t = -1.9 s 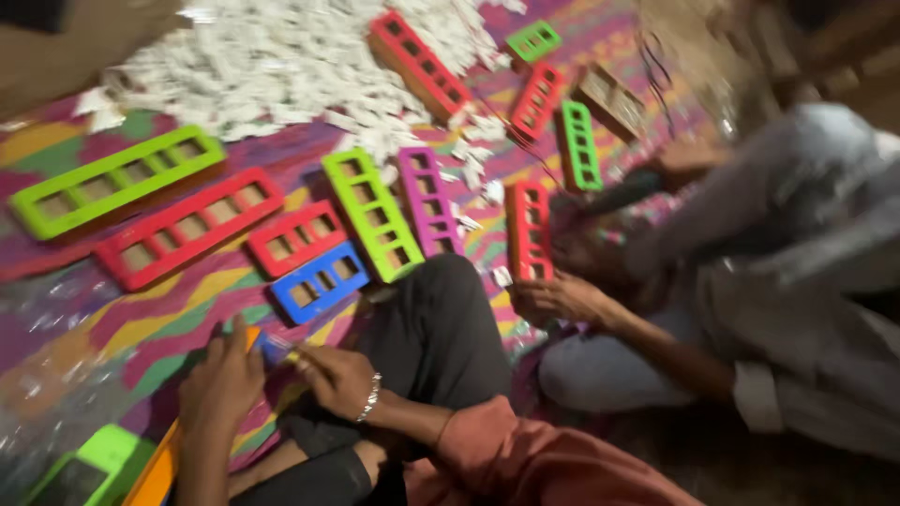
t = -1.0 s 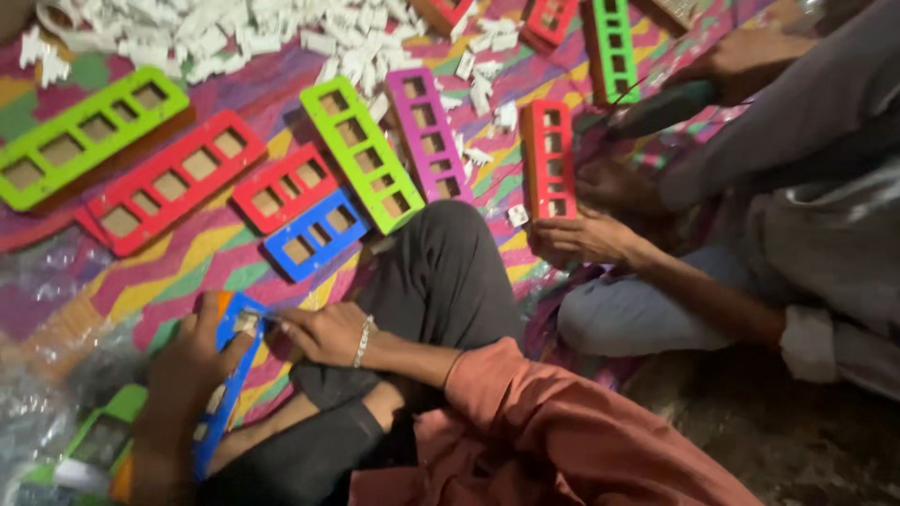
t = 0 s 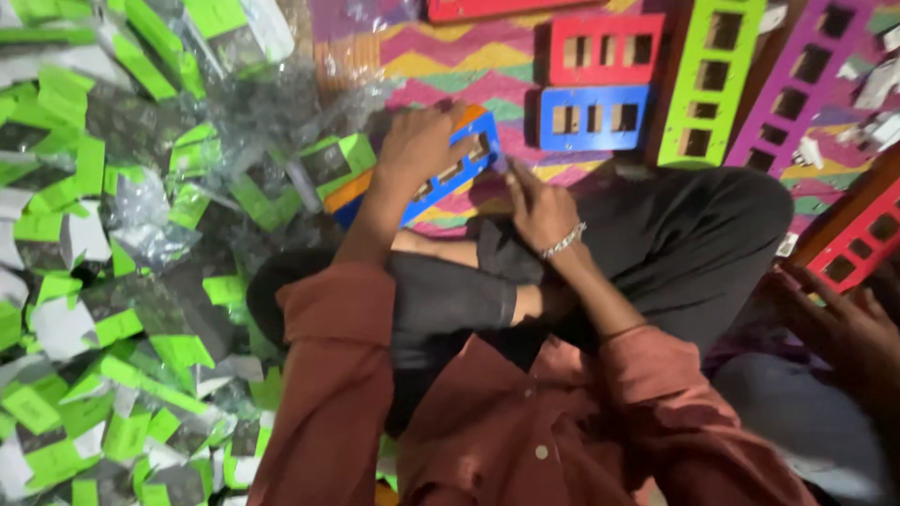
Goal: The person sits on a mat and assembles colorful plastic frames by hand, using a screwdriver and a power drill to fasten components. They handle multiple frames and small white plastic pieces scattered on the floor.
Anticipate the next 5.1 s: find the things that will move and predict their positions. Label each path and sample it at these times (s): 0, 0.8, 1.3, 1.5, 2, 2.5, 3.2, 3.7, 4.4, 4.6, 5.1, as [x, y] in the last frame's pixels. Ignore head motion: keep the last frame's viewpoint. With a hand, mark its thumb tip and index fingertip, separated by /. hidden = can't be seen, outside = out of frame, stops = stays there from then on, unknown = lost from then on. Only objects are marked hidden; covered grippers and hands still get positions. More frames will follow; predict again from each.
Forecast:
long blue and orange switch box: [419, 174] [392, 194] [403, 185] [404, 186] [401, 182] [402, 182] [402, 177] [403, 182] [408, 185] [417, 180] [423, 165]
small screwdriver: [506, 169] [464, 158] [462, 145] [464, 145] [465, 155] [467, 152] [471, 148] [474, 149] [488, 141] [504, 137] [510, 133]
left hand: [470, 141]/[460, 104] [458, 150]/[448, 118] [463, 149]/[455, 109] [461, 148]/[452, 106] [459, 148]/[447, 112] [458, 153]/[452, 112] [463, 148]/[455, 111] [464, 149]/[457, 106] [476, 153]/[470, 102] [483, 151]/[466, 116] [490, 138]/[493, 91]
right hand: [510, 183]/[510, 161] [466, 171]/[466, 149] [464, 162]/[463, 141] [463, 161]/[462, 140] [464, 161]/[462, 142] [466, 161]/[468, 142] [471, 160]/[469, 143] [471, 158]/[472, 141] [490, 161]/[492, 141] [503, 153]/[510, 132] [521, 161]/[515, 128]

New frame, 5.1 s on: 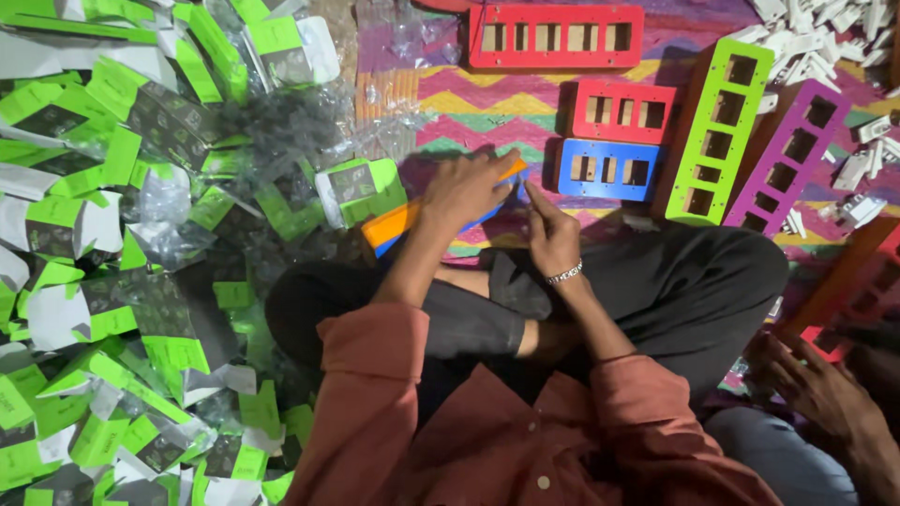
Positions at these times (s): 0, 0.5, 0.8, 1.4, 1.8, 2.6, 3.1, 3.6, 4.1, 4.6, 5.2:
small screwdriver: [526, 187] [524, 191] [527, 193] [529, 197] [524, 208] [506, 205] [512, 196] [513, 194] [517, 202] [528, 205] [528, 199]
left hand: [509, 190]/[516, 148] [511, 181]/[516, 142] [516, 185]/[512, 134] [511, 184]/[499, 146] [508, 194]/[497, 166] [490, 192]/[484, 147] [498, 181]/[495, 138] [495, 180]/[495, 149] [498, 187]/[493, 147] [509, 192]/[488, 162] [506, 202]/[489, 164]
right hand: [534, 213]/[531, 183] [530, 211]/[526, 184] [530, 213]/[531, 187] [531, 213]/[531, 192] [526, 219]/[528, 202] [508, 215]/[507, 194] [508, 208]/[510, 185] [519, 214]/[519, 188] [521, 219]/[520, 191] [524, 218]/[523, 193] [527, 210]/[521, 194]

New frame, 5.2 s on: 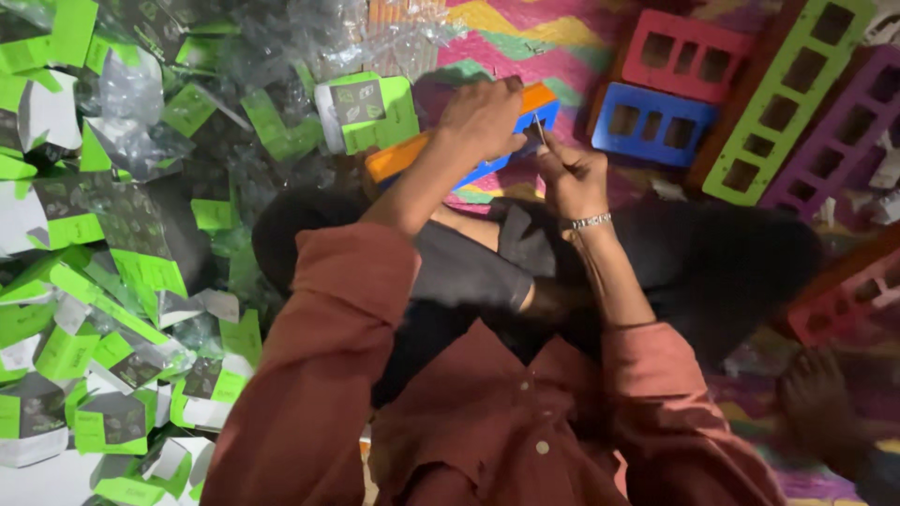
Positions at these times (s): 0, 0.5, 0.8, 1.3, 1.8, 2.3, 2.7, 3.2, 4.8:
long blue and orange switch box: [464, 145] [469, 156] [472, 158] [472, 155] [468, 157] [465, 158] [465, 171] [464, 183] hidden
small screwdriver: [544, 141] [550, 141] [549, 131] [549, 127] [550, 139] [543, 139] [544, 145] [550, 161] [556, 146]
left hand: [519, 141]/[507, 95] [523, 146]/[508, 99] [520, 146]/[506, 113] [521, 139]/[500, 91] [528, 135]/[499, 98] [524, 134]/[496, 102] [519, 147]/[496, 116] [516, 179]/[515, 120] unknown
right hand: [542, 153]/[537, 135] [552, 151]/[554, 154] [557, 148]/[555, 134] [560, 154]/[547, 119] [565, 156]/[544, 144] [554, 154]/[536, 140] [558, 160]/[543, 167] [564, 171]/[543, 159] [571, 169]/[561, 146]

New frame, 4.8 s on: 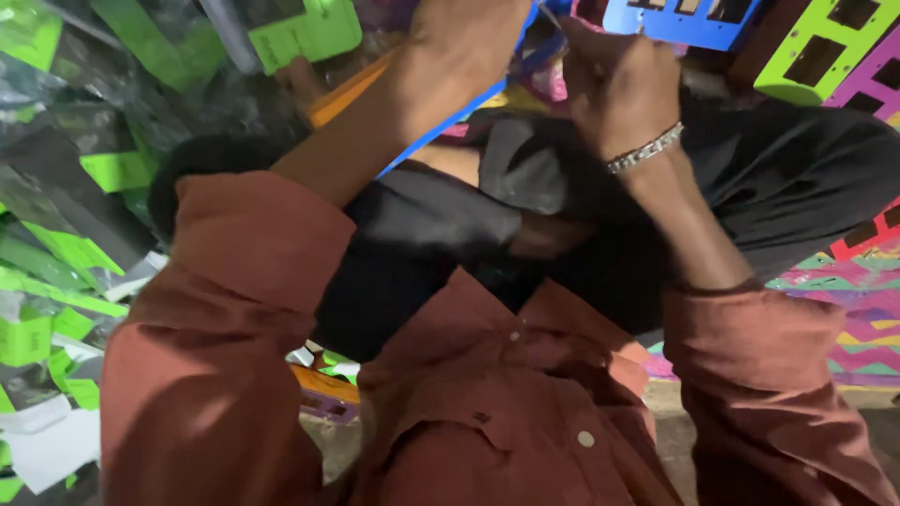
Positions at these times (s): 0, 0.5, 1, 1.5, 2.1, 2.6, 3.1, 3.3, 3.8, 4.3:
long blue and orange switch box: hidden [446, 59] [431, 55] [434, 37] [428, 17] [418, 17] outside outside outside outside
small screwdriver: [555, 22] [553, 19] [542, 43] [541, 47] [565, 35] [543, 21] [541, 21] [539, 17] [548, 15] [552, 8]
right hand: [577, 55]/[563, 22] [564, 71]/[560, 11] [540, 79]/[545, 60] [543, 75]/[541, 25] [562, 56]/[578, 12] [551, 50]/[564, 14] [547, 51]/[559, 16] [545, 46]/[555, 10] [552, 37]/[562, 7] [558, 27]/outside

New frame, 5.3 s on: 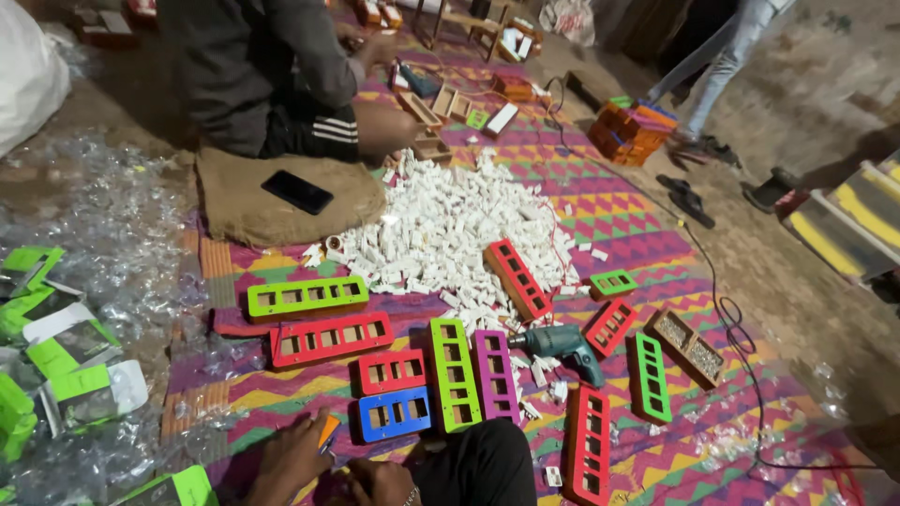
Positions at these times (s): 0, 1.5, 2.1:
long blue and orange switch box: [298, 457] [283, 473] [269, 505]
left hand: [329, 460]/[320, 404] [306, 453]/[301, 413] [320, 462]/[311, 422]
right hand: [352, 482]/[349, 461] [342, 496]/[341, 479] [347, 485]/[352, 472]

